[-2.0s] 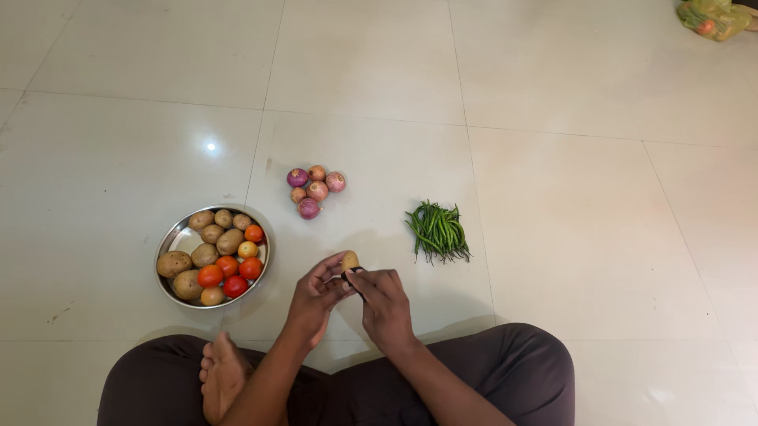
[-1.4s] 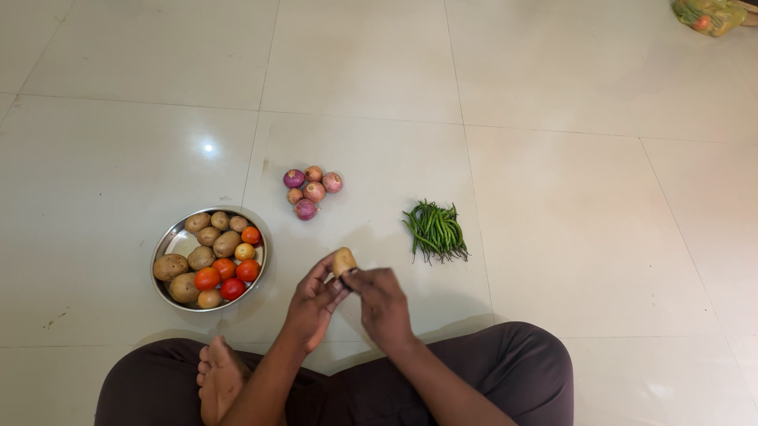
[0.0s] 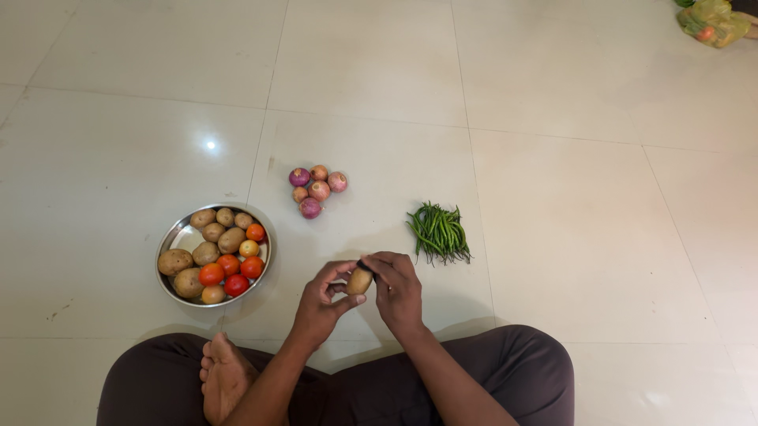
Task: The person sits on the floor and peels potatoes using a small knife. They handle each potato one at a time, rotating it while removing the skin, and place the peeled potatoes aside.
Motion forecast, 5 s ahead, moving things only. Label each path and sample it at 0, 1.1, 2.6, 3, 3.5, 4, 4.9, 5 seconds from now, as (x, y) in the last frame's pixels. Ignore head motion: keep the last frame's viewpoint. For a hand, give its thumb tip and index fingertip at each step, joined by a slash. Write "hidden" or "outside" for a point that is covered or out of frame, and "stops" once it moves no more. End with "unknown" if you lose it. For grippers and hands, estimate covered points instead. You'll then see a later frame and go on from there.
small oblong potato: (359, 280) (356, 283) (355, 274) (351, 264) (356, 278) (345, 264) (353, 278) (355, 281)
black scrubbing pad: (365, 266) (357, 272) (357, 274) (354, 276) (366, 271) (359, 291) (359, 280) (366, 278)
left hand: (366, 299)/(360, 263) (367, 302)/(353, 257) (359, 300)/(354, 253) (355, 295)/(348, 254) (359, 303)/(356, 257) (352, 291)/(338, 250) (361, 295)/(360, 265) (360, 296)/(358, 265)
right hand: (378, 270)/(365, 256) (374, 277)/(358, 264) (372, 279)/(356, 263) (368, 284)/(352, 270) (377, 274)/(363, 258) (370, 294)/(352, 278) (374, 285)/(359, 274) (377, 279)/(362, 265)

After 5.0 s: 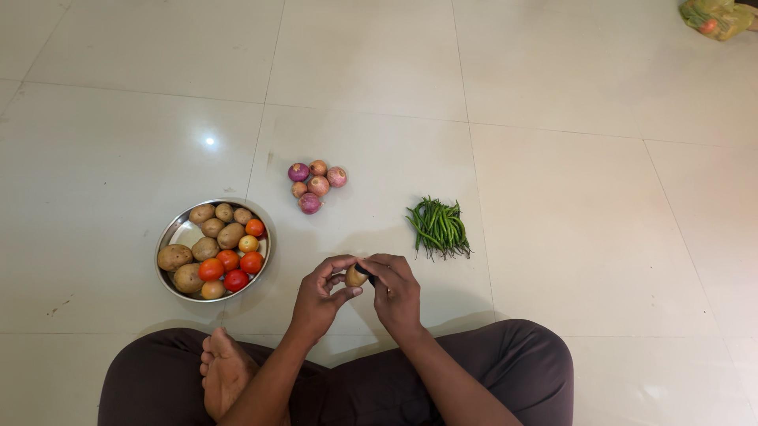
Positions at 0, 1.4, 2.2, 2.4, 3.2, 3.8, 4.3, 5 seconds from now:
small oblong potato: (355, 276) (356, 269) (360, 278) (351, 268) (353, 273) (360, 278) (343, 266) (361, 281)
black scrubbing pad: (366, 272) (356, 273) (363, 263) (358, 269) (370, 277) (372, 271) (359, 300) (365, 269)
left hand: (361, 290)/(358, 260) (359, 290)/(349, 253) (362, 302)/(355, 253) (359, 290)/(344, 247) (356, 299)/(344, 245) (361, 301)/(357, 252) (355, 291)/(342, 250) (366, 306)/(359, 256)
right hand: (377, 274)/(362, 260) (374, 277)/(358, 263) (376, 269)/(360, 254) (372, 277)/(357, 263) (376, 275)/(365, 259) (382, 274)/(369, 259) (367, 297)/(352, 276) (381, 276)/(364, 260)

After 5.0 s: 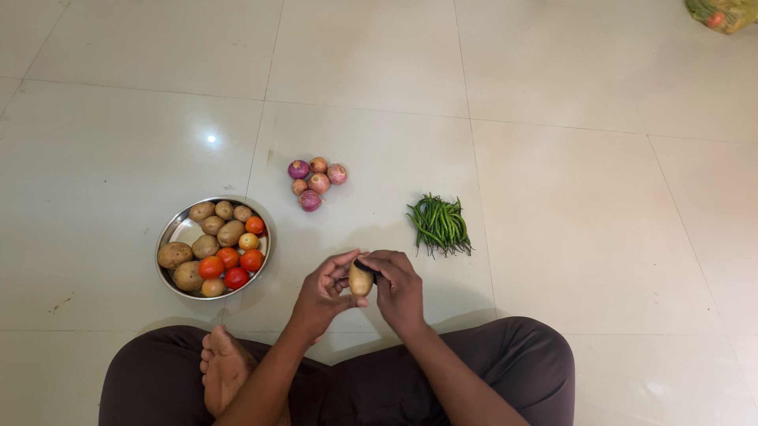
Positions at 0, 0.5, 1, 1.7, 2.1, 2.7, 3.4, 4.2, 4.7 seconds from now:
small oblong potato: (361, 278) (348, 266) (360, 279) (347, 264) (359, 281) (350, 261) (357, 274) stops
black scrubbing pad: (365, 266) (360, 277) (367, 269) (351, 277) (364, 268) (351, 276) (368, 267) (373, 265) (377, 270)
left hand: (366, 304)/(359, 254) (359, 291)/(348, 246) (364, 300)/(359, 251) (357, 289)/(346, 249) (366, 301)/(360, 255) (355, 288)/(349, 248) (354, 286)/(356, 252) (360, 289)/(362, 251) (365, 293)/(361, 253)
right hand: (381, 273)/(364, 257) (372, 283)/(358, 266) (384, 272)/(367, 257) (366, 285)/(351, 273) (381, 273)/(361, 258) (367, 283)/(353, 270) (375, 270)/(366, 253) (379, 265)/(369, 250) (383, 268)/(371, 249)

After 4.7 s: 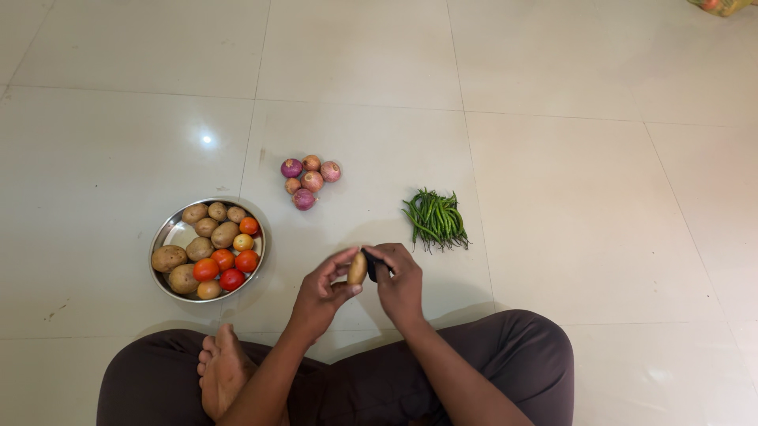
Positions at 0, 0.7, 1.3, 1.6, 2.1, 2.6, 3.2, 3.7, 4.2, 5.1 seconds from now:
small oblong potato: (356, 269) (345, 265) (356, 276) (345, 258) (344, 262) (347, 266) (348, 274) (342, 260) (352, 278) (344, 268)
black scrubbing pad: (373, 266) (359, 276) (360, 260) (348, 271) (348, 267) (377, 263) (353, 267) (344, 272) (356, 265) (352, 264)
left hand: (362, 290)/(357, 250) (355, 291)/(346, 244) (366, 302)/(352, 243) (353, 287)/(334, 233) (357, 290)/(335, 238) (359, 293)/(349, 246) (361, 297)/(352, 249) (353, 288)/(340, 246) (364, 301)/(352, 255) (354, 279)/(354, 254)
right hand: (380, 264)/(366, 246) (368, 279)/(355, 261) (375, 267)/(361, 253) (356, 291)/(340, 274) (358, 281)/(346, 263) (380, 259)/(377, 246) (371, 273)/(352, 261) (358, 286)/(340, 271) (370, 267)/(351, 255) (366, 275)/(349, 264)

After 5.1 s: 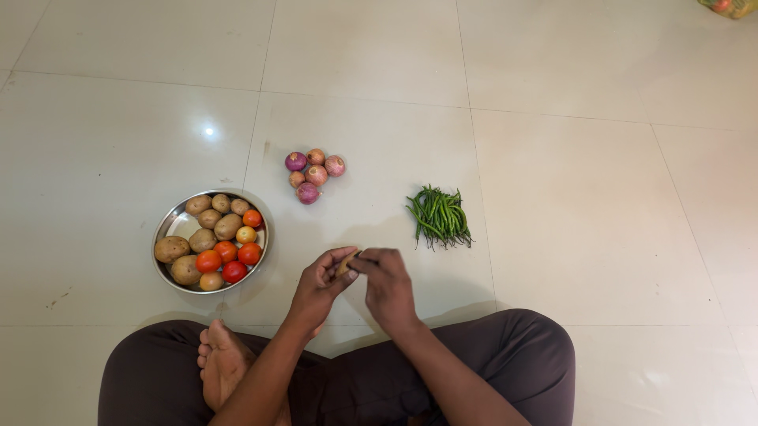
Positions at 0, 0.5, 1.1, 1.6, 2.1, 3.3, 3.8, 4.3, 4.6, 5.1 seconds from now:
black scrubbing pad: (355, 260) (365, 266) (366, 267) (371, 267) (363, 263) (352, 264) (347, 271) (357, 265) (362, 277) (351, 263)
left hand: (357, 275)/(358, 250) (359, 283)/(351, 254) (359, 281)/(356, 256) (356, 280)/(355, 254) (358, 279)/(354, 251) (357, 280)/(349, 246) (351, 277)/(335, 236) (363, 289)/(338, 237) (351, 280)/(337, 235) (350, 280)/(348, 244)
right hand: (369, 271)/(353, 260) (375, 268)/(359, 250) (381, 267)/(362, 251) (376, 265)/(362, 251) (374, 268)/(361, 247) (372, 273)/(353, 260) (361, 280)/(346, 268) (370, 270)/(355, 252) (376, 278)/(355, 267) (361, 278)/(347, 265)

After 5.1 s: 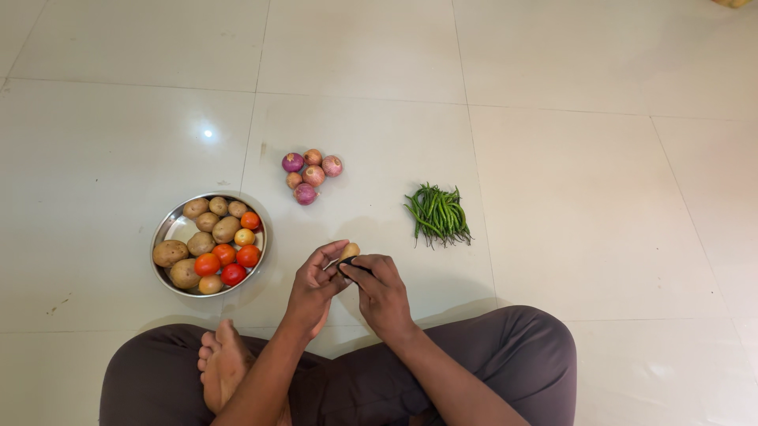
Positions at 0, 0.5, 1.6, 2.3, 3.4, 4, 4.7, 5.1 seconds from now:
small oblong potato: (349, 252) (342, 265) (346, 256) (343, 259) (352, 265) (352, 270) (349, 263) (366, 262)
black scrubbing pad: (348, 263) (350, 265) (372, 261) (353, 261) (367, 270) (369, 273) (368, 268) (383, 265)
left hand: (348, 279)/(346, 243) (354, 277)/(351, 251) (350, 274)/(346, 244) (346, 276)/(344, 247) (352, 279)/(347, 260) (353, 282)/(349, 266) (352, 276)/(326, 259) (342, 269)/(327, 259)
right hand: (359, 278)/(344, 265) (362, 273)/(350, 262) (382, 261)/(368, 246) (363, 278)/(347, 266) (374, 267)/(362, 253) (375, 271)/(360, 256) (351, 280)/(357, 251) (361, 271)/(371, 249)

